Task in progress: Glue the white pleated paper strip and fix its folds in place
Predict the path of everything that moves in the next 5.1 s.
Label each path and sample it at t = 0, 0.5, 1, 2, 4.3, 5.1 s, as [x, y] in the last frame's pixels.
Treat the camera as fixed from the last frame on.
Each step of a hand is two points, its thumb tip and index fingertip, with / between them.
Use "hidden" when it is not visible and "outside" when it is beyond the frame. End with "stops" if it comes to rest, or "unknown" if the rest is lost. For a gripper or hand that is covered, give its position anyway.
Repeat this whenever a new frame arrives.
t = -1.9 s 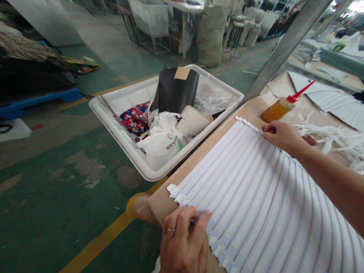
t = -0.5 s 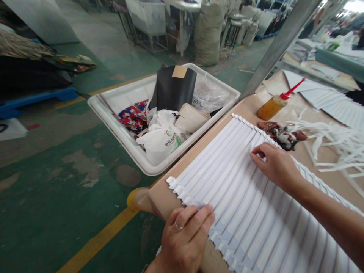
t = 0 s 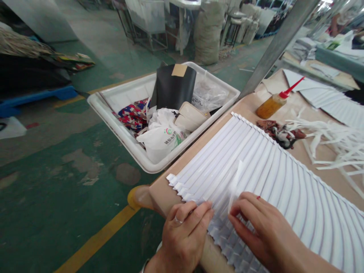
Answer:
thin white paper strip: [235, 184] [255, 160] hidden hidden hidden hidden
thin white paper strip: hidden hidden hidden hidden [278, 226] [224, 239]
left hand: [204, 221]/[216, 212] [201, 220]/[215, 212] [200, 224]/[214, 211] [199, 224]/[212, 211] [239, 257]/[234, 266] [222, 238]/[216, 251]
right hand: [233, 215]/[234, 222] [291, 197]/[293, 198] [260, 128]/[267, 135] [259, 134]/[260, 136] [329, 202]/[318, 206] [226, 245]/[216, 224]

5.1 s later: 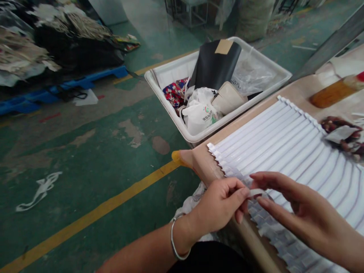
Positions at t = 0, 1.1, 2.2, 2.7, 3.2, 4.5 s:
thin white paper strip: [257, 193] [245, 191] [260, 144] [260, 143] [260, 141] hidden
left hand: [256, 191]/[246, 202] [231, 172]/[235, 168] [227, 168]/[236, 162] [227, 167]/[236, 161] [224, 170]/[234, 162] [227, 165]/[232, 162]
right hand: [259, 196]/[250, 183] [239, 158]/[243, 164] [270, 133]/[278, 137] [274, 129]/[283, 132] [294, 116]/[300, 119] outside

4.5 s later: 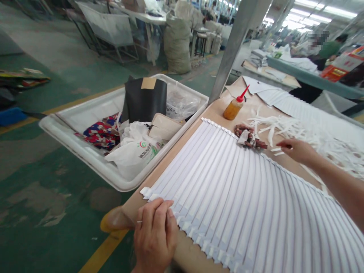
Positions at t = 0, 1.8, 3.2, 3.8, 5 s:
thin white paper strip: hidden [247, 227] [186, 181] [191, 169] [194, 161]
left hand: [169, 208]/[173, 202] [221, 244]/[229, 249] [168, 222]/[174, 217] [172, 215]/[178, 208] [168, 213]/[175, 205]

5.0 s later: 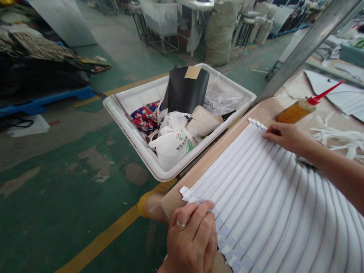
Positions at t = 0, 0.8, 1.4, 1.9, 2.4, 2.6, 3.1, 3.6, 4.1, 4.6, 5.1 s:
thin white paper strip: hidden hidden hidden outside [350, 237] outside [218, 214] [214, 195] [216, 190] [230, 173] [229, 168]
left hand: [208, 224]/[217, 217] [207, 223]/[215, 218] [207, 220]/[213, 217] [198, 247]/outside outside outside [211, 223]/[212, 237] [197, 218]/[202, 216] [203, 211]/[209, 200] [203, 210]/[209, 199] [200, 210]/[208, 199]
right hand: [264, 135]/[267, 137] [264, 133]/[267, 136] [360, 153]/[359, 157] [360, 202]/[363, 200] outside/[361, 257] outside [220, 212]/[226, 211] [219, 187]/[227, 190] [220, 186]/[225, 188] [239, 162]/[246, 163] [244, 152]/[249, 155]

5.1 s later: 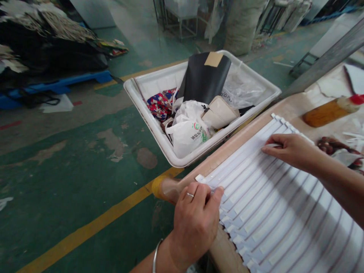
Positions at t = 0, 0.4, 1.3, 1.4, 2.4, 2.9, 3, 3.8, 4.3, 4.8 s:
thin white paper strip: [246, 162] [244, 160] [246, 156] [247, 155] hidden hidden hidden hidden hidden hidden
thin white paper strip: hidden hidden hidden hidden outside [295, 272] [287, 269] [225, 178] [227, 175] [244, 156]
left hand: [215, 198]/[223, 189] [215, 198]/[224, 189] [213, 198]/[224, 189] [212, 198]/[224, 189] [222, 258]/[215, 254] outside outside [205, 207]/[210, 204] [215, 191]/[219, 183] [212, 194]/[219, 182]
right hand: [262, 149]/[267, 152] [273, 138]/[276, 140] [282, 128]/[284, 130] [286, 126]/[288, 128] outside outside outside [231, 170]/[237, 174] [230, 170]/[236, 174] [258, 146]/[262, 150]

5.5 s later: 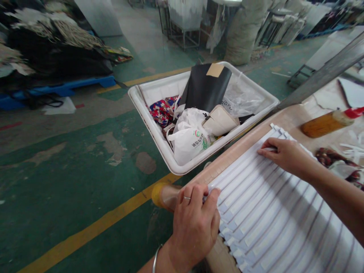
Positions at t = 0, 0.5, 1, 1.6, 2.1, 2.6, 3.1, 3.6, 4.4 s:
thin white paper strip: hidden hidden hidden hidden outside outside [220, 200] [219, 182] [231, 170]
left hand: [210, 202]/[220, 191] [208, 201]/[220, 190] [208, 201]/[218, 190] [211, 196]/[213, 188] [238, 259]/[247, 250] outside [213, 214]/[216, 217] [199, 210]/[205, 204] [206, 196]/[212, 190]
right hand: [259, 150]/[264, 152] [275, 134]/[279, 138] [276, 133]/[278, 136] outside outside outside [223, 192]/[227, 196] [226, 176]/[228, 180] [241, 162]/[248, 166]

